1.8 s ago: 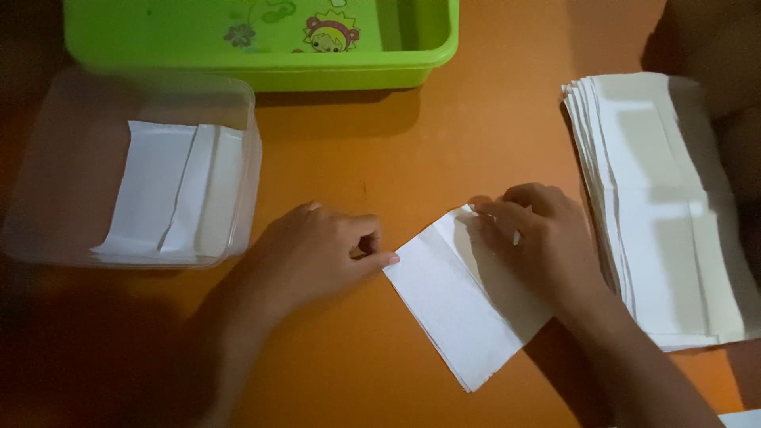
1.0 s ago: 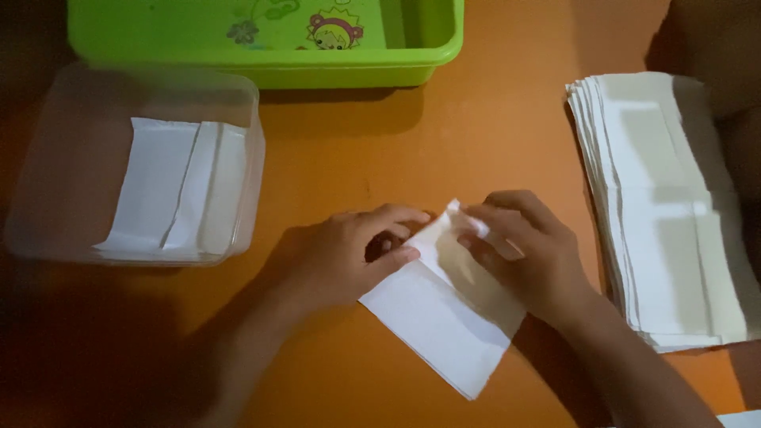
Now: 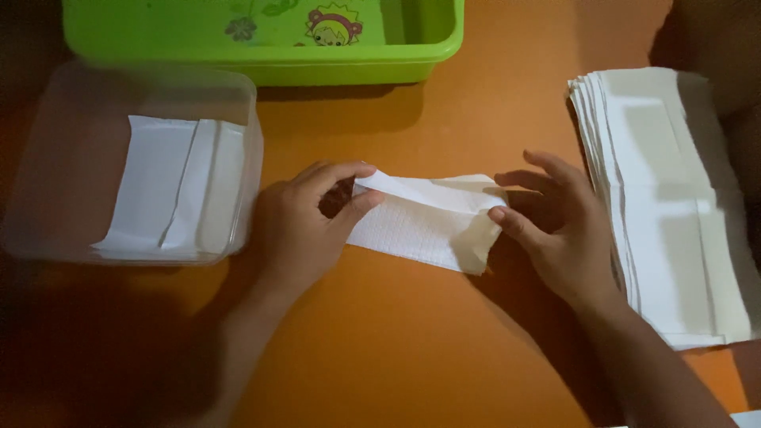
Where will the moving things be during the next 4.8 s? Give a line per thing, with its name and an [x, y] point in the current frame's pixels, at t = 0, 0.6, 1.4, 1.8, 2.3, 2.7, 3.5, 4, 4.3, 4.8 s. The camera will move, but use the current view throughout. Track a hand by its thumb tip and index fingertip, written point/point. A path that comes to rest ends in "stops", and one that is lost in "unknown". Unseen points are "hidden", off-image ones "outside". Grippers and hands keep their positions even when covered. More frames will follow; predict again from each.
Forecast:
white paper napkin: [426, 221] [423, 217] [439, 252] [433, 264] stops
left hand: [378, 195]/[370, 172] [375, 190]/[367, 184] [397, 244]/[402, 215] [392, 260]/[372, 259] [367, 278]/[335, 269] stops
right hand: [494, 214]/[526, 159] [485, 217]/[489, 194] [495, 209]/[507, 171] [483, 218]/[481, 187] [390, 351]/[381, 272] [414, 306]/[405, 246] [457, 235]/[458, 194] [408, 317]/[395, 262] [435, 267]/[422, 224] [457, 238]/[453, 197]

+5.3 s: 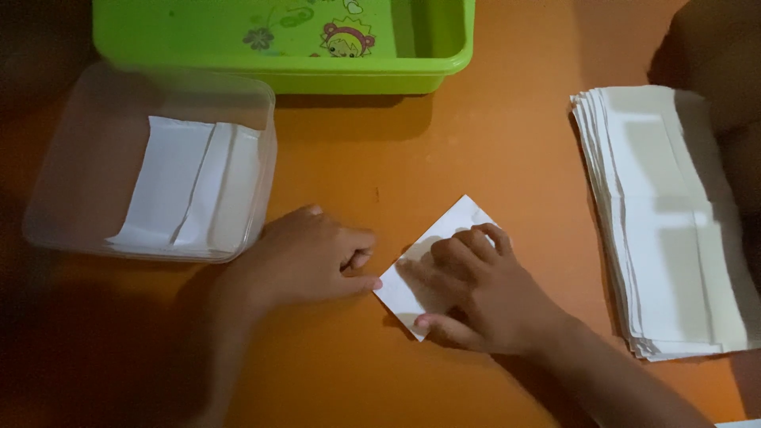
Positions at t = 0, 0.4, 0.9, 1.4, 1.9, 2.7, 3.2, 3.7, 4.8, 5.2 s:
white paper napkin: [438, 265] [437, 267] [437, 265] [439, 266] [441, 264] [436, 251] [380, 253] [237, 153] [191, 161] [192, 163]
left hand: [374, 283]/[343, 270] [375, 283]/[343, 268] [375, 280]/[342, 269] [387, 277]/[353, 270] [395, 288]/[374, 261] [369, 301]/[335, 320] [280, 316]/[247, 347] [78, 232]/[63, 190] [161, 232]/[114, 227] [190, 249]/[153, 247]
right hand: [417, 327]/[403, 267] [456, 259]/[443, 218] [472, 234]/[474, 197] [465, 237]/[479, 208] [485, 224]/[493, 191] [484, 219]/[489, 175] [406, 185]/[411, 148] [228, 77]/outside [155, 100]/[143, 71] [167, 102]/[153, 80]

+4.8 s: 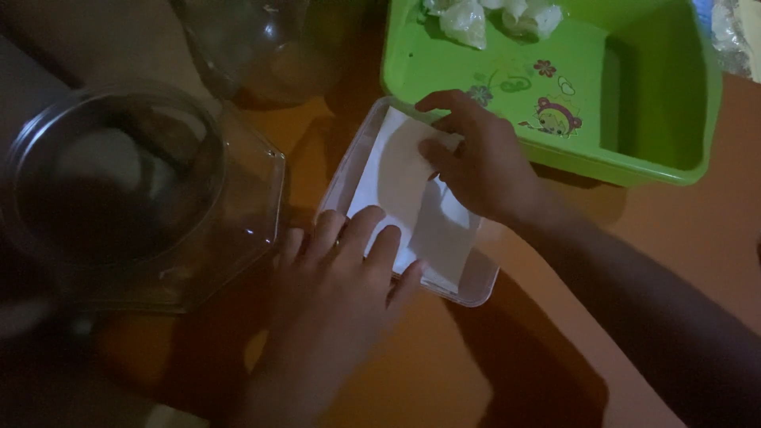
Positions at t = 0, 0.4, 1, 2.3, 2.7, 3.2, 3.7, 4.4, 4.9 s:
white paper napkin: [392, 184] [389, 185] [384, 198] [382, 204] [380, 204] [389, 192] [396, 202] stops
left hand: [419, 261]/[384, 246] [436, 284]/[395, 268] [456, 294]/[391, 284] [459, 300]/[392, 287] [456, 299]/[401, 277] [489, 291]/[446, 253] [595, 316]/[577, 306] [634, 308]/[605, 338] [599, 300]/[579, 326]
right hand: [425, 140]/[421, 113] [423, 141]/[416, 119] [417, 175]/[399, 134] [401, 184]/[392, 174] [393, 184]/[376, 164] [435, 188]/[428, 187] [596, 260]/[582, 263] [678, 329]/[660, 331] [648, 318]/[636, 320]

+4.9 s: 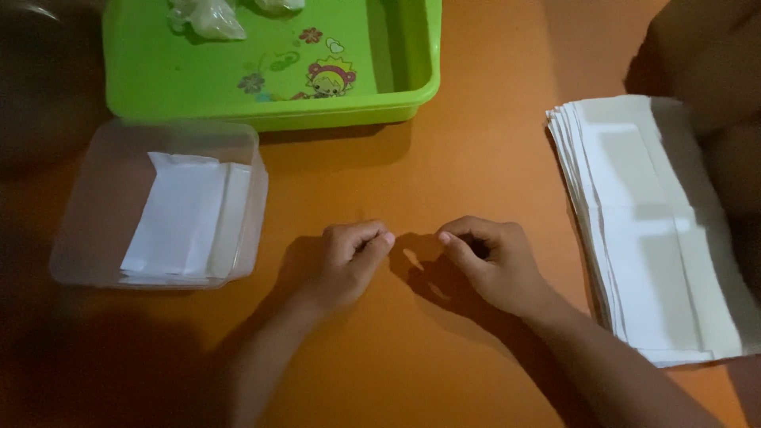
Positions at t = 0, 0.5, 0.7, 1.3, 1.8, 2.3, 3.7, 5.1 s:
white paper napkin: [654, 221] [654, 221] [654, 221] [654, 221] [654, 221] [654, 221] [649, 225] [626, 225]
left hand: [388, 234]/[378, 265] [383, 231]/[363, 265] [385, 229]/[359, 268] [386, 234]/[367, 270] [391, 234]/[372, 274] [406, 234]/[391, 269] [622, 249]/[622, 229] [596, 235]/[596, 206]
right hand: [442, 233]/[433, 240] [447, 234]/[437, 243] [446, 232]/[436, 240] [446, 231]/[436, 240] [448, 233]/[437, 241] [444, 242]/[435, 250] [698, 208]/[713, 175] [664, 217]/[676, 206]

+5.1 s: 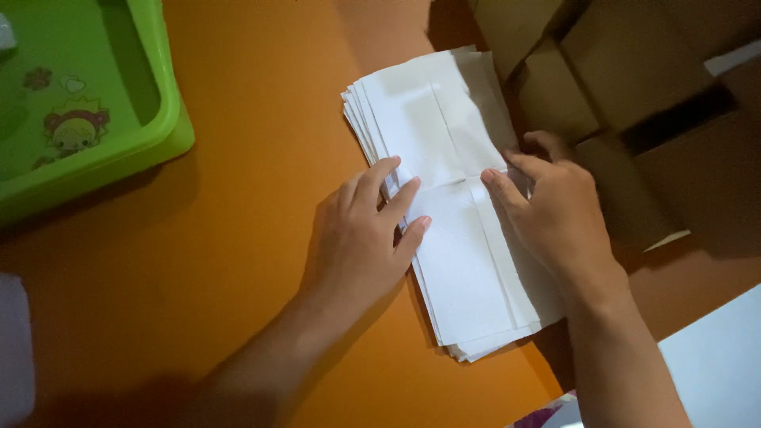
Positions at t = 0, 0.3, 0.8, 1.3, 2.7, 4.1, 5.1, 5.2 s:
white paper napkin: [464, 190] [463, 191] [461, 190] [461, 189] [437, 225] [238, 311] [229, 314] [229, 316]
left hand: [421, 221]/[413, 189] [421, 218]/[426, 190] [421, 215]/[425, 176] [418, 221]/[423, 191] [344, 220]/[350, 168] [157, 328]/[164, 276] [144, 327]/[164, 308] [143, 324]/[163, 294]
right hand: [489, 175]/[505, 155] [488, 174]/[497, 157] [488, 163]/[506, 146] [508, 161]/[520, 137] [502, 147]/[521, 105] [278, 259]/[286, 205] [277, 267]/[292, 221] [284, 269]/[283, 242]

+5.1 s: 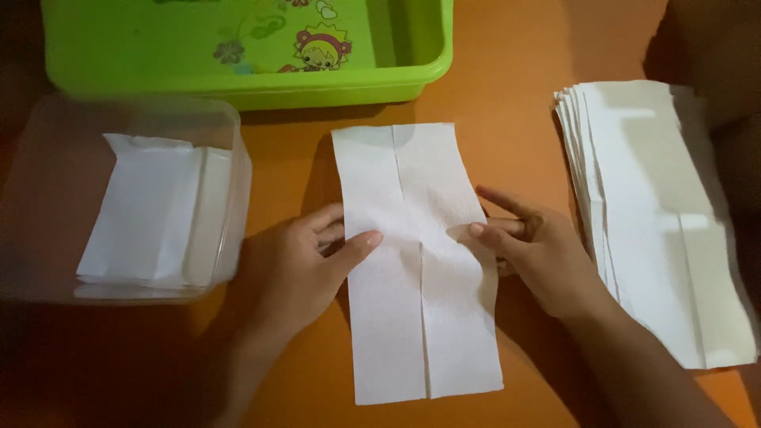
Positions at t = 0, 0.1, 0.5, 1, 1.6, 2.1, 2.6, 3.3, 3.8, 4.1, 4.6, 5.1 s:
white paper napkin: [420, 252] [421, 254] [424, 251] [425, 244] [430, 297] [426, 298] [447, 300] [450, 313] [447, 309] [444, 308] [444, 307] [452, 313]
left hand: [374, 235]/[373, 226] [376, 232]/[375, 215] [375, 241]/[369, 196] [360, 236]/[371, 233] [343, 234]/[368, 204] [364, 229]/[363, 201] [374, 249]/[371, 215] [374, 250]/[363, 232] [371, 260]/[358, 258] [364, 257]/[363, 258] [363, 255]/[353, 257] [370, 262]/[361, 258]
right hand: [473, 226]/[476, 192] [477, 230]/[464, 207] [475, 229]/[466, 217] [500, 220]/[492, 215] [503, 232]/[486, 221] [485, 229]/[484, 205] [494, 220]/[488, 200] [458, 240]/[449, 214] [412, 284]/[404, 265] [429, 270]/[432, 268] [465, 234]/[477, 225] [410, 294]/[401, 264]

